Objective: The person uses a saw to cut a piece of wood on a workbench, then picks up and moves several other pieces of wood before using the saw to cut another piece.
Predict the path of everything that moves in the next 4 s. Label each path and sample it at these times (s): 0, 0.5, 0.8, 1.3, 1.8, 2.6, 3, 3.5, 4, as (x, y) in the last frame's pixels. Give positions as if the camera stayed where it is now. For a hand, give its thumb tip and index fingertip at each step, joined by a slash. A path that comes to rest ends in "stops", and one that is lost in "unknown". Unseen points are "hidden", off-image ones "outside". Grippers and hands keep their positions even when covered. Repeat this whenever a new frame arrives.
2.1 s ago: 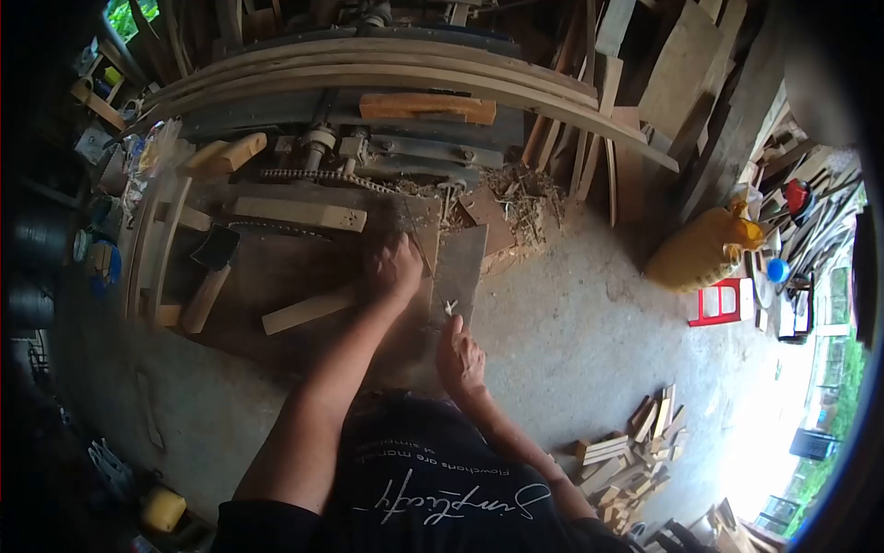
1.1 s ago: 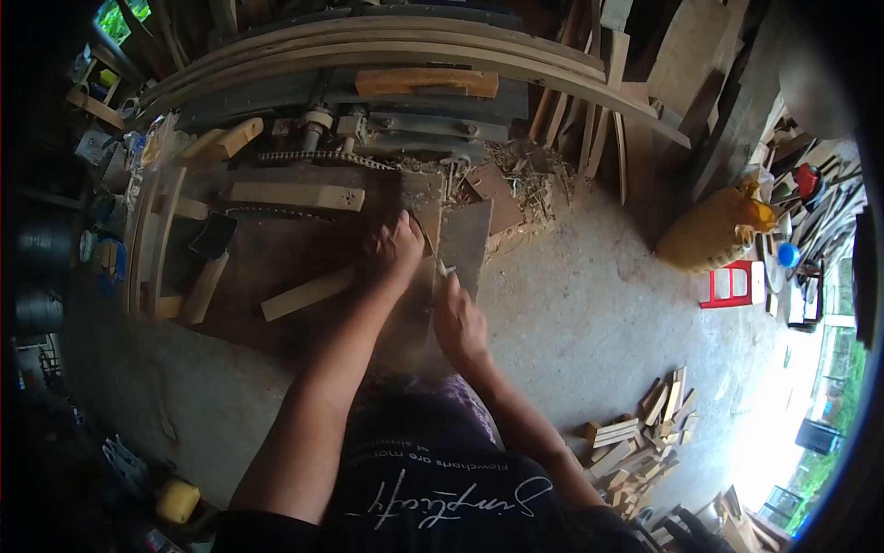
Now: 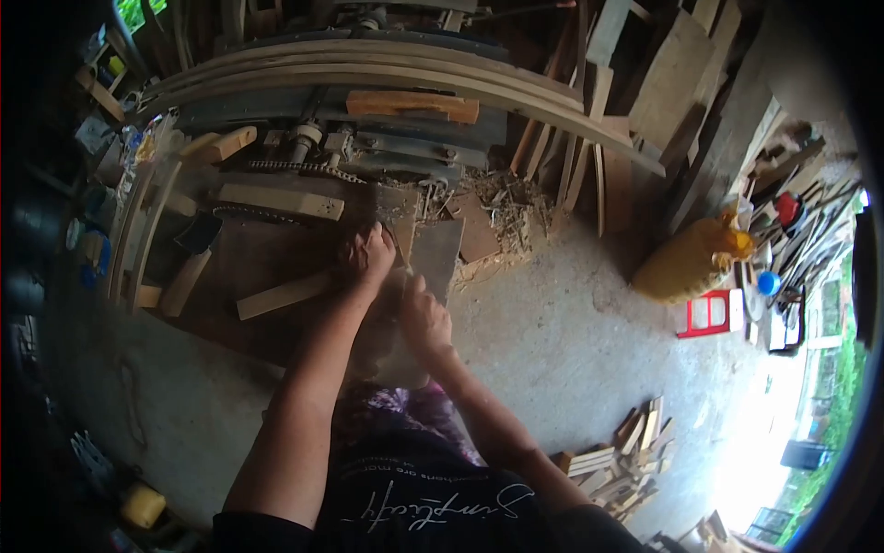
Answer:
hand saw: (407, 270) (422, 299) (407, 264) (421, 301) (411, 277) (405, 263) (406, 267) (422, 304) (409, 269)
right hand: (411, 300)/(418, 293) (424, 330)/(427, 325) (412, 297)/(417, 292) (422, 326)/(427, 319) (417, 305)/(419, 302) (415, 297)/(418, 296) (412, 301)/(419, 296) (424, 328)/(428, 325) (418, 304)/(421, 298)

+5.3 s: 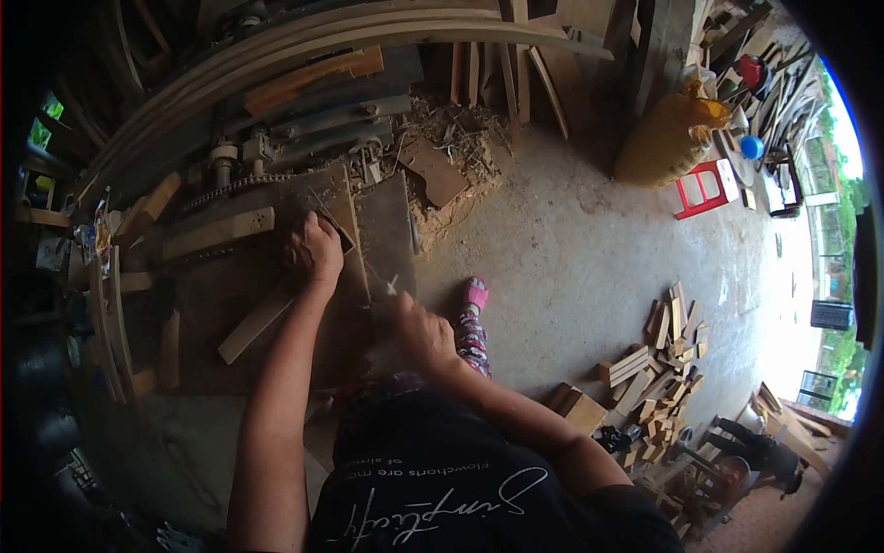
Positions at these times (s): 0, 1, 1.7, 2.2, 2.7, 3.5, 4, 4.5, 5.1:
hand saw: (389, 288) (385, 279) (377, 271) (375, 272) (358, 249) (383, 279) (370, 268) (362, 253) (363, 255)
right hand: (407, 313)/(407, 312) (403, 309)/(405, 302) (393, 297)/(396, 294) (393, 295)/(393, 293) (378, 275)/(381, 273) (398, 306)/(403, 299) (389, 295)/(394, 290) (387, 280)/(393, 280) (382, 280)/(384, 276)

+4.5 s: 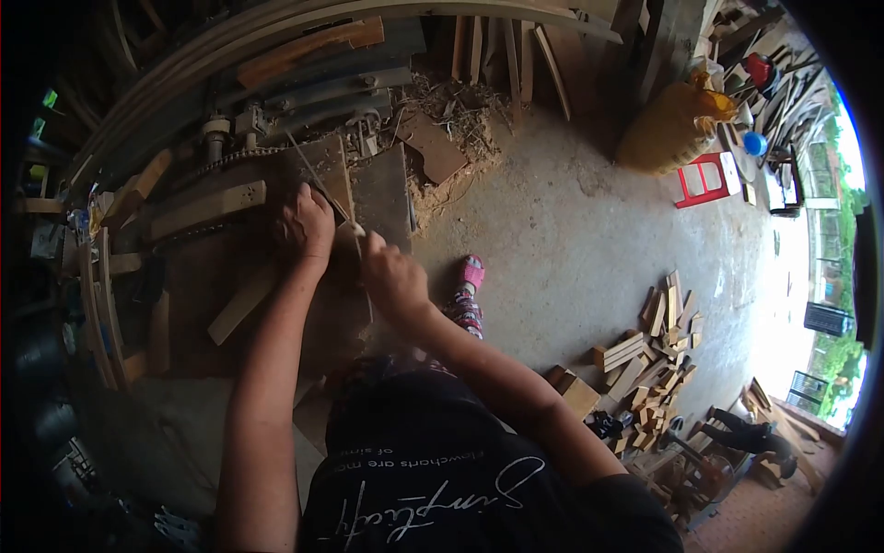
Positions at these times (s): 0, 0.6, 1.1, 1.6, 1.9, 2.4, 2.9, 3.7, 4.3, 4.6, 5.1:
hand saw: (356, 228) (357, 230) (355, 226) (381, 252) (369, 244) (369, 244) (349, 220) (364, 237) (345, 218) (366, 241) (353, 226)
right hand: (382, 257)/(388, 256) (377, 257)/(379, 253) (377, 256)/(379, 242) (397, 282)/(400, 259) (383, 270)/(386, 268) (383, 270)/(389, 266) (367, 243)/(372, 245) (380, 267)/(380, 250) (364, 250)/(369, 244) (379, 268)/(382, 257) (366, 257)/(372, 238)

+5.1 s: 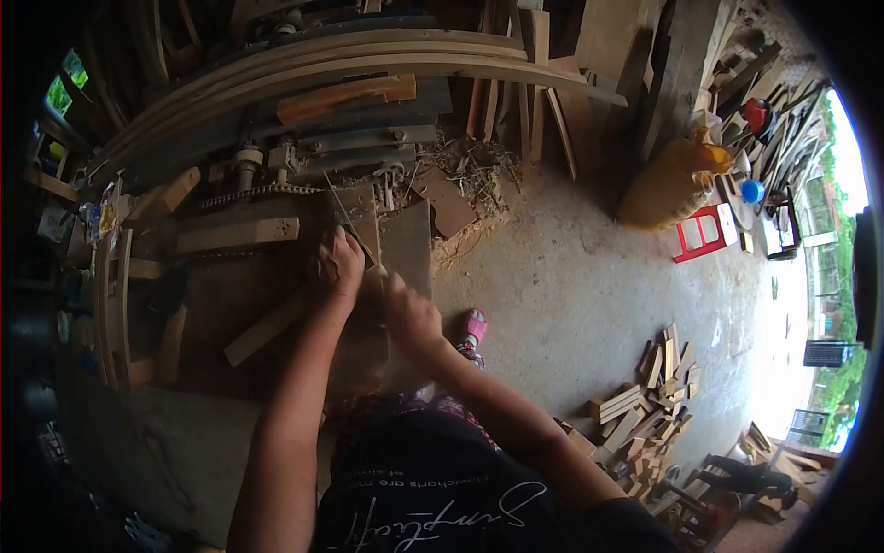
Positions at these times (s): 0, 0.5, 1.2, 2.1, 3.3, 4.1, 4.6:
hand saw: (381, 271) (406, 302) (408, 306) (384, 269) (441, 344) (442, 344) (436, 335)
slightly curved wooden slat: (290, 312) (291, 312) (290, 312) (290, 307) (293, 309) (288, 317) (300, 330)
left hand: (344, 235)/(341, 242) (345, 235)/(340, 240) (345, 232)/(341, 239) (351, 234)/(347, 238) (347, 229)/(343, 237) (365, 264)/(351, 249) (379, 277)/(369, 272)
right hand: (391, 300)/(397, 283) (418, 331)/(421, 329) (413, 326)/(416, 320) (396, 300)/(400, 293) (461, 376)/(466, 367) (453, 375)/(458, 368) (439, 357)/(450, 352)

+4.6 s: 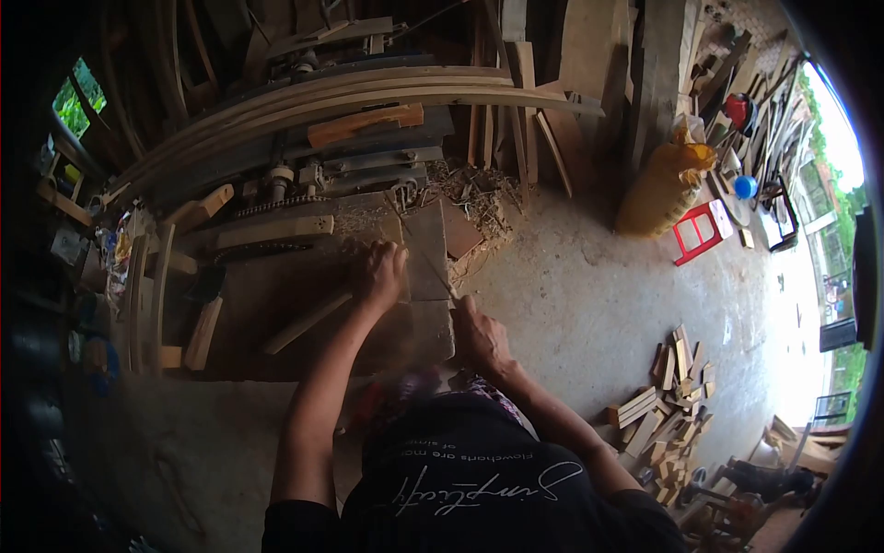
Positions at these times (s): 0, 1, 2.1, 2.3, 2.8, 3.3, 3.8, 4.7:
hand saw: (454, 297) (433, 286) (434, 289) (414, 258) (439, 297) (414, 257) (433, 248) (430, 288)
slightly curved wooden slat: (336, 303) (341, 293) (344, 288) (345, 288) (345, 289) (348, 289) (348, 280) (327, 289)
left hand: (404, 254)/(396, 252) (402, 253)/(391, 251) (402, 256)/(392, 254) (403, 256)/(395, 254) (402, 255)/(392, 252) (404, 254)/(396, 254) (419, 243)/(412, 244) (379, 231)/(374, 235)
right hand: (458, 316)/(467, 312) (449, 312)/(451, 308) (447, 314)/(449, 307) (426, 290)/(430, 282) (453, 318)/(454, 314) (430, 283)/(431, 278) (436, 273)/(444, 267) (440, 309)/(444, 304)

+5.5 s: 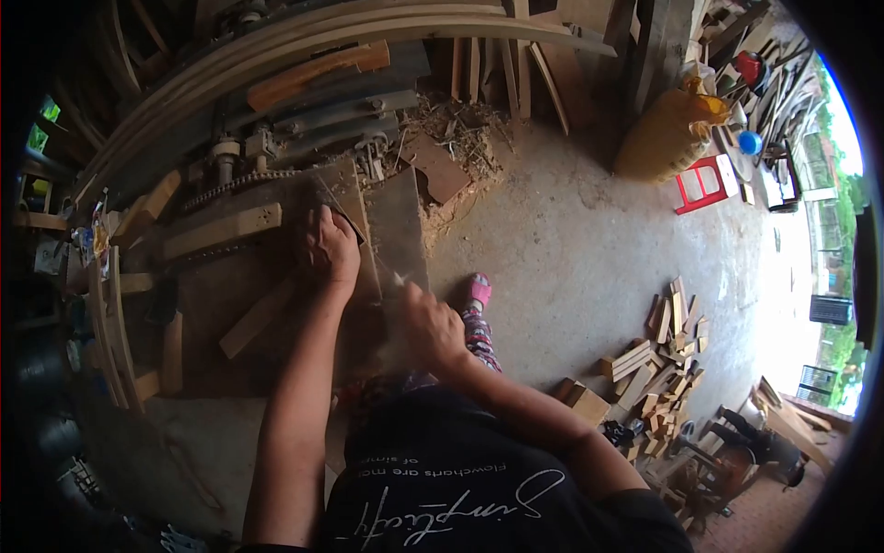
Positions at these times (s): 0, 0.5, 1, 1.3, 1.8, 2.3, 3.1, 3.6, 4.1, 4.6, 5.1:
hand saw: (399, 279) (369, 246) (401, 280) (369, 243) (369, 244) (368, 243) (395, 268) (373, 249) (373, 246) (396, 274) (369, 245)
right hand: (414, 308)/(418, 303) (393, 275)/(394, 268) (416, 306)/(421, 302) (389, 272)/(392, 264) (385, 275)/(391, 263) (388, 271)/(391, 262) (407, 293)/(410, 289) (392, 277)/(397, 273) (393, 276)/(397, 272) (410, 304)/(415, 300) (389, 270)/(395, 267)

